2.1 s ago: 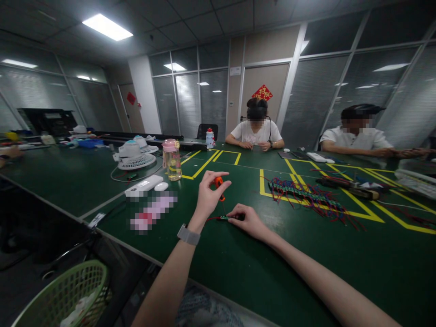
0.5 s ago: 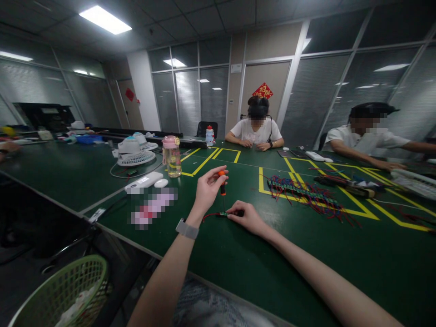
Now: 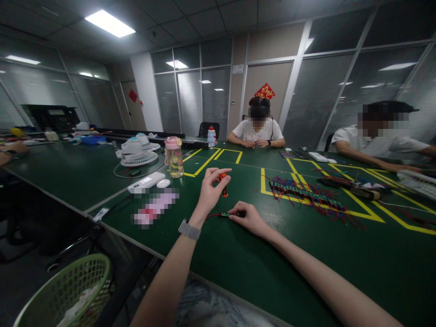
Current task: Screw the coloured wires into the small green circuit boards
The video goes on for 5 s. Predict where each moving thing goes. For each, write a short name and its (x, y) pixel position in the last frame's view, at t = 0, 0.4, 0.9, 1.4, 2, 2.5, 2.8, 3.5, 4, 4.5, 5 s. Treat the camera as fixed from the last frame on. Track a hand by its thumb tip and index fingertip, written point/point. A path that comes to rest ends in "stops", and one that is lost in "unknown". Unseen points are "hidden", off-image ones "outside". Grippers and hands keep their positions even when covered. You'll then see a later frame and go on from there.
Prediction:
orange and black screwdriver: (225, 192) (224, 191) (225, 191) hidden hidden hidden (231, 185) (228, 191) stops
left hand: (227, 176)/(230, 170) (229, 178)/(230, 171) (228, 176)/(232, 170) (232, 180)/(235, 169) (235, 183)/(241, 170) (236, 184)/(242, 172) (237, 183)/(239, 173) (230, 177)/(234, 168) (232, 179)/(235, 172) (228, 176)/(233, 169) (231, 179)/(232, 171)

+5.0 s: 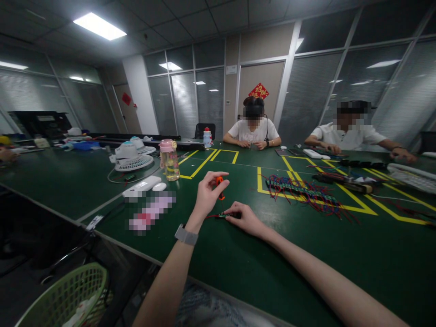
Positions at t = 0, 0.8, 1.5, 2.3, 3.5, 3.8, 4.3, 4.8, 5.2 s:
orange and black screwdriver: (221, 193) (222, 193) (221, 194) (220, 191) (222, 192) (222, 194) (219, 191) (209, 188) (206, 209)
left hand: (227, 180)/(228, 172) (222, 178)/(227, 171) (222, 178)/(226, 171) (220, 177)/(223, 168) (224, 181)/(225, 170) (222, 178)/(227, 170) (221, 177)/(219, 168) (202, 172)/(201, 165) (221, 217)/(219, 209)

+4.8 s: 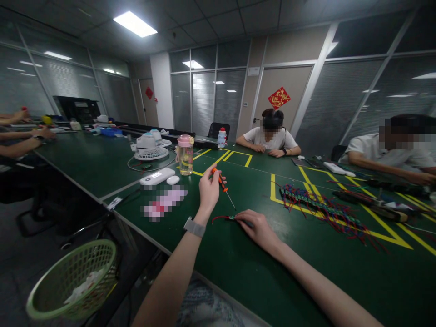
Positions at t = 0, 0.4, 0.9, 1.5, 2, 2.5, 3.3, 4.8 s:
orange and black screwdriver: (223, 187) (218, 208) (220, 213) (221, 214) (221, 215) (221, 215) (220, 207) (235, 188)
left hand: (219, 170)/(218, 164) (232, 219)/(230, 210) (227, 221)/(229, 219) (229, 224)/(232, 221) (229, 225)/(233, 221) (228, 224)/(232, 221) (235, 218)/(234, 208) (241, 184)/(243, 175)
right hand: (240, 221)/(234, 221) (239, 220)/(235, 222) (238, 222)/(237, 225) (240, 225)/(239, 228) (240, 225)/(240, 229) (240, 225)/(240, 229) (238, 223)/(237, 227) (236, 224)/(234, 221)

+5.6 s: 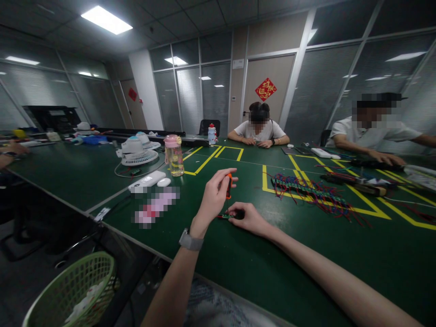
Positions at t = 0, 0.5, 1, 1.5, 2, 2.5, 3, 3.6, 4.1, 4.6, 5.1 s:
orange and black screwdriver: (228, 193) (225, 193) (226, 194) (225, 192) (224, 194) (226, 193) (224, 193) (224, 192) (216, 189) (213, 214) (213, 215)
left hand: (231, 178)/(239, 171) (232, 179)/(232, 173) (228, 178)/(233, 169) (224, 176)/(229, 168) (228, 179)/(228, 171) (228, 181)/(229, 169) (228, 181)/(226, 167) (224, 179)/(224, 165) (216, 175)/(212, 164) (223, 219)/(226, 213) (221, 221)/(224, 217)

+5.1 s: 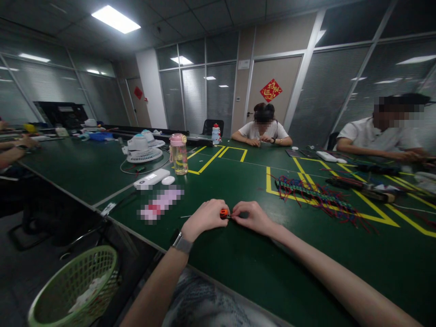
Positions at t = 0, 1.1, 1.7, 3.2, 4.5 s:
orange and black screwdriver: (217, 214) (206, 194) (207, 195) stops
small green circuit board with wires: (230, 216) (276, 225) (286, 228) (286, 230) (362, 210)
left hand: (225, 221)/(228, 217) (214, 190)/(216, 189) (215, 190)/(217, 190) stops
right hand: (234, 217)/(233, 222) (280, 224)/(279, 228) (295, 230)/(293, 233) (297, 240)/(289, 237) (362, 210)/(359, 212)

